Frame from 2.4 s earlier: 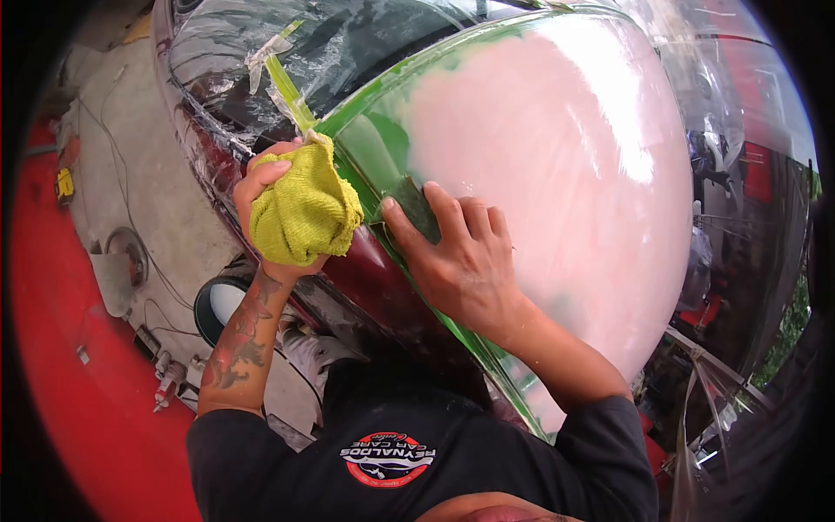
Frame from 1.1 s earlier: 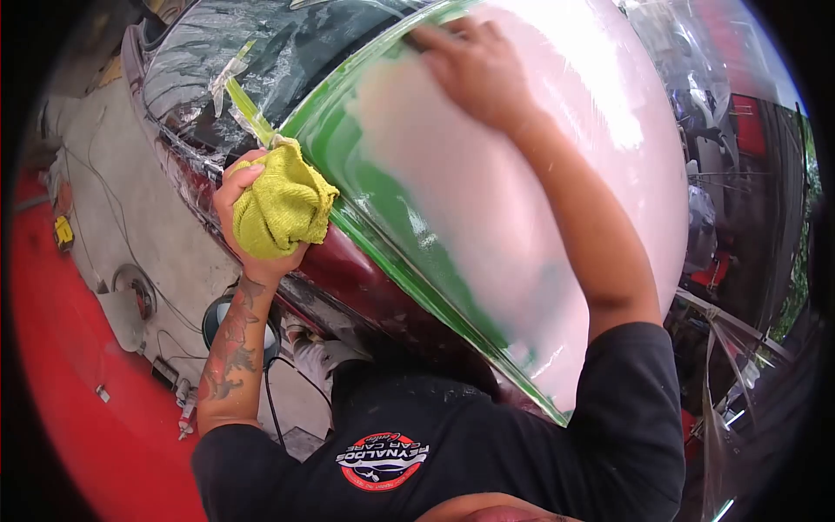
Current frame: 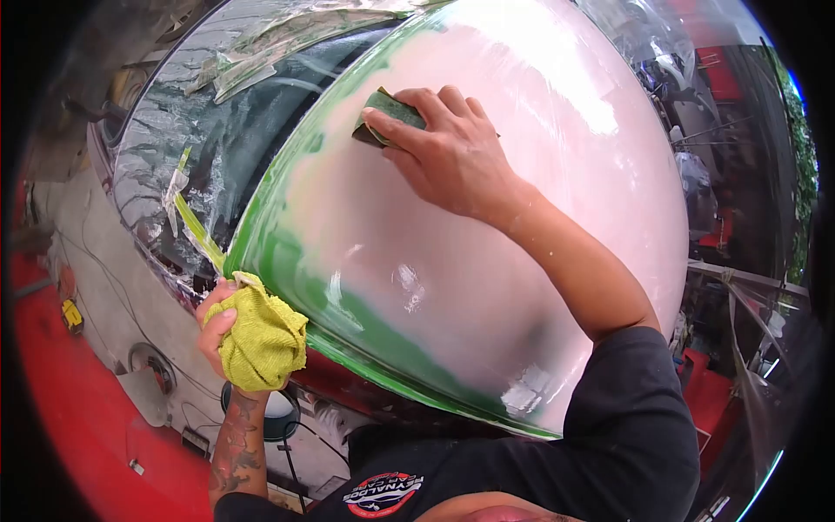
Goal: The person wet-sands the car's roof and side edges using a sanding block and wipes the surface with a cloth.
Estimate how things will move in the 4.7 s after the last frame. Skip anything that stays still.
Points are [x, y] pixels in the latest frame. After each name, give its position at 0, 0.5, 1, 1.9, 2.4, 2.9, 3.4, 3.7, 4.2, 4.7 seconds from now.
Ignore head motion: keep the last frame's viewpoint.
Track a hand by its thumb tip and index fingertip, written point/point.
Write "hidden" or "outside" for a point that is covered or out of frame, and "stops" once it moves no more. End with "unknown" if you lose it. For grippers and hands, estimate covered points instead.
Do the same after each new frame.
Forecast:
yellow cloth: [262, 335] [259, 336] [260, 340] [262, 334] [265, 331] [264, 330] [265, 330] [264, 331] [266, 330] [326, 314]
green sanding block: [388, 119] hidden hidden [457, 21] [388, 292] [381, 242] [375, 190] [423, 246] [487, 320] [544, 153]
left hand: [287, 327]/[225, 310] [282, 345]/[219, 315] [288, 361]/[220, 319] [287, 333]/[224, 310] [295, 325]/[233, 305] [296, 327]/[235, 305] [298, 328]/[234, 305] [291, 322]/[234, 304] [295, 328]/[234, 301] [351, 345]/[339, 279]
right hand: [397, 131]/[376, 105] [478, 0]/outside [481, 9]/outside [471, 37]/[462, 19] [414, 296]/[373, 279] [446, 19]/[444, 3] [396, 214]/[366, 192] [491, 37]/[491, 18] [499, 329]/[480, 316] [542, 181]/[545, 147]

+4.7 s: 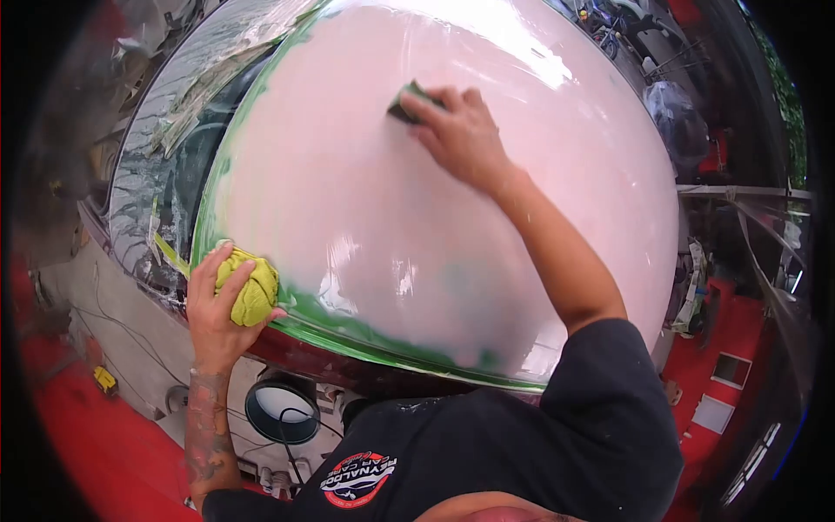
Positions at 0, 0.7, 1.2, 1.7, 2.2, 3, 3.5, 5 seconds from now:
yellow cloth: [248, 287] [288, 218] [235, 289] [235, 288] [233, 290] stops
green sanding block: [411, 104] [426, 75] [466, 284] [504, 295] [535, 304] [543, 236] [502, 25] [330, 283]
left hand: [279, 312]/[247, 257] [312, 227]/[282, 191] [263, 309]/[218, 273] [256, 307]/[217, 272] [253, 304]/[214, 272] [252, 307]/[213, 273] [250, 305]/[212, 271] [243, 302]/[210, 279]
right hand: [420, 129]/[408, 98] [437, 95]/[423, 75] [476, 292]/[461, 272] [492, 35]/[491, 22] [536, 312]/[531, 293] [544, 257]/[544, 229] [507, 38]/[508, 26] [355, 292]/[315, 282]

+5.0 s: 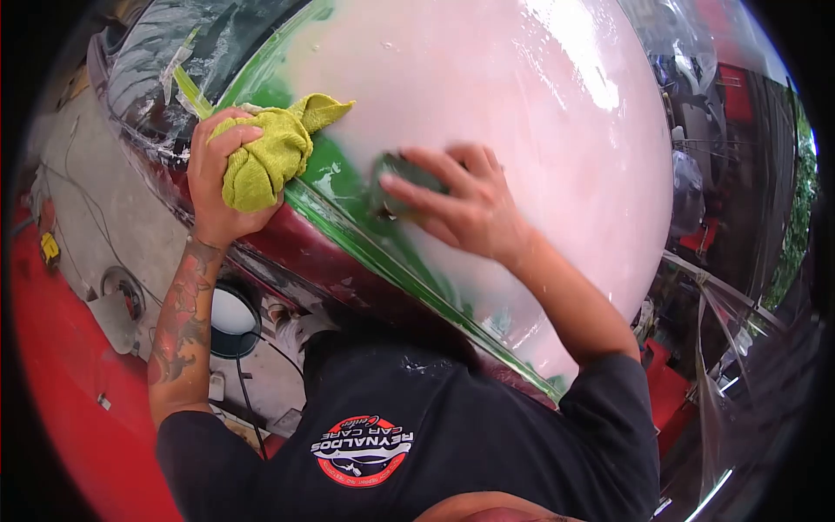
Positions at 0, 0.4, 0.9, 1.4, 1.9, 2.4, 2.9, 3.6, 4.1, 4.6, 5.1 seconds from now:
green sanding block: [402, 185] [393, 197] [381, 212] [369, 227] [411, 242] [449, 255] outside outside [509, 222] [606, 30] [520, 304]
left hand: [276, 172]/[258, 123] [264, 174]/[241, 126] [266, 177]/[237, 124] [268, 173]/[247, 121] [274, 183]/[248, 126] [271, 177]/[250, 122] stops
right hand: [419, 207]/[392, 177] outside outside [383, 227]/[355, 203] outside [456, 254]/[448, 230] outside [541, 5]/outside [510, 233]/[513, 204] [601, 34]/[609, 31] [522, 306]/[524, 292]

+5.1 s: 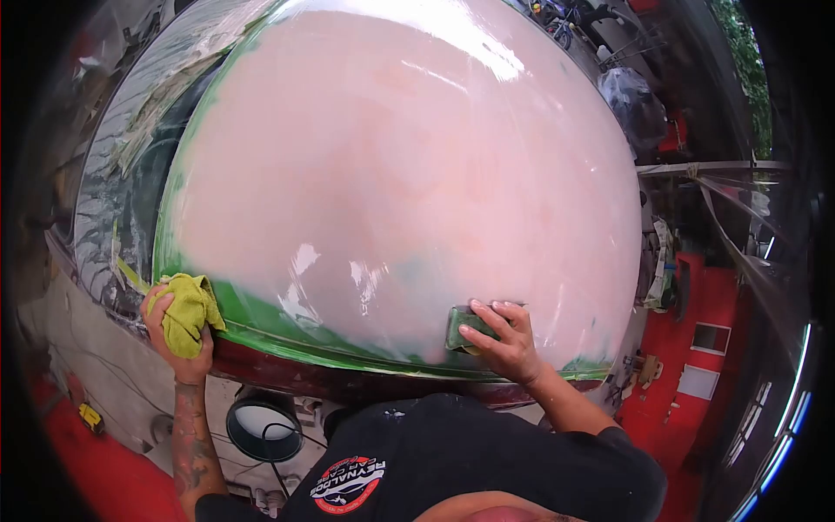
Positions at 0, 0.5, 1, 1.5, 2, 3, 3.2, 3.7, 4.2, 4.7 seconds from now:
green sanding block: [467, 329] [479, 38] [512, 298] [518, 73] [512, 293] [453, 261] [438, 47] [356, 294] [404, 3] [254, 257]
right hand: [473, 328]/[462, 317] [478, 49]/[484, 35] [516, 310]/[517, 286] [522, 85]/[523, 71] [519, 304]/[515, 280] [469, 271]/[453, 251] [450, 60]/[448, 44] [373, 296]/[347, 275] [394, 4]/outside [278, 264]/[243, 249]

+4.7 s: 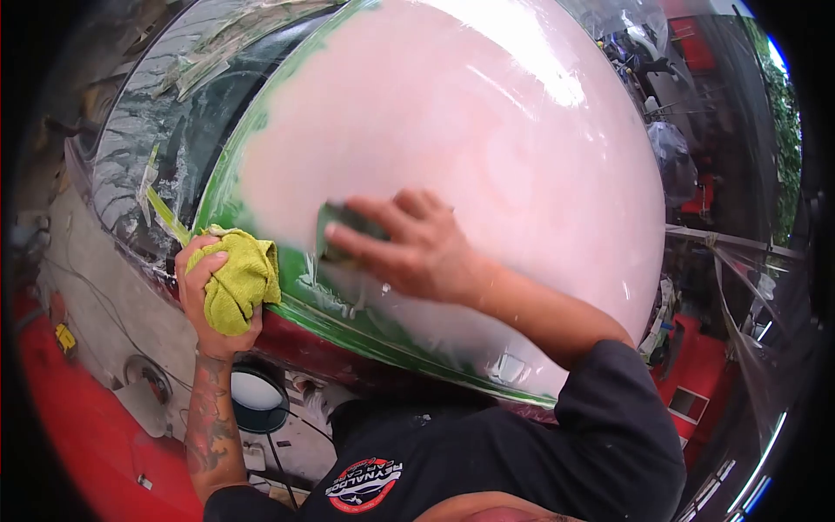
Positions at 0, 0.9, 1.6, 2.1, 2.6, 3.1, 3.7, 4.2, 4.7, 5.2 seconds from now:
yellow cloth: [239, 279] [233, 286] [238, 281] [239, 281] [234, 282] [238, 279] [235, 278] [229, 274] [222, 271] [216, 261]
green sanding block: [346, 232] [268, 173] [384, 206] [513, 5] [477, 308] [555, 39] [554, 243] [588, 207] [608, 219] [595, 302]
left hand: [257, 292]/[221, 253] [254, 303]/[217, 261] [252, 295]/[219, 257] [254, 300]/[219, 260] [261, 302]/[221, 261] [254, 294]/[217, 251] [246, 284]/[214, 246] [239, 278]/[210, 241] [233, 275]/[206, 239] [224, 260]/[203, 232]
right hand: [368, 247]/[339, 221] [294, 188]/[267, 168] [402, 231]/[378, 198] [506, 12]/[511, 3] [484, 317]/[480, 291] [552, 46]/[562, 38] [553, 263]/[556, 240] [581, 224]/[594, 203] [606, 237]/[613, 218] [588, 317]/[602, 298]

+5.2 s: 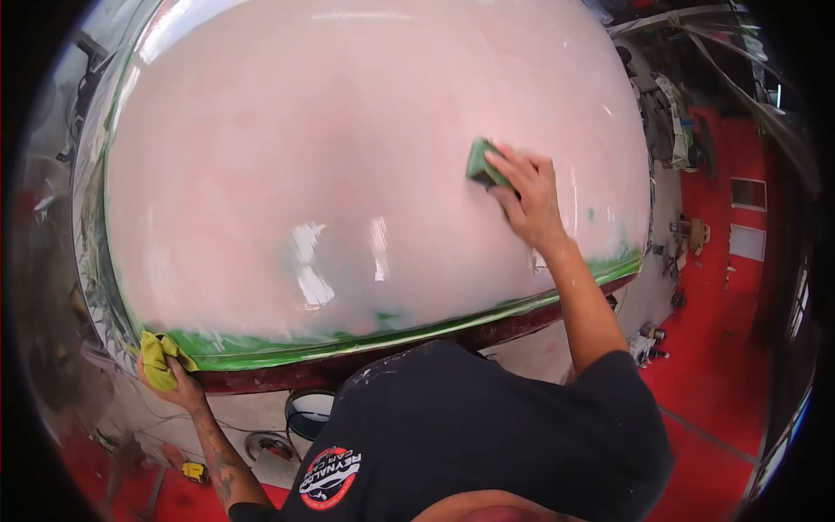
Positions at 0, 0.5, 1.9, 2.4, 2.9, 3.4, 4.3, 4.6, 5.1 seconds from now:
green sanding block: [487, 163] [498, 11] [425, 112] [376, 7] [393, 165] [296, 3] [245, 93] [218, 12] [182, 78]
right hand: [494, 185]/[490, 154] [505, 24]/[502, 9] [437, 134]/[424, 105] [392, 23]/[380, 3] [411, 191]/[392, 161] [312, 11]/outside [266, 103]/[241, 86] [210, 25]/[220, 8] [194, 95]/[187, 84]

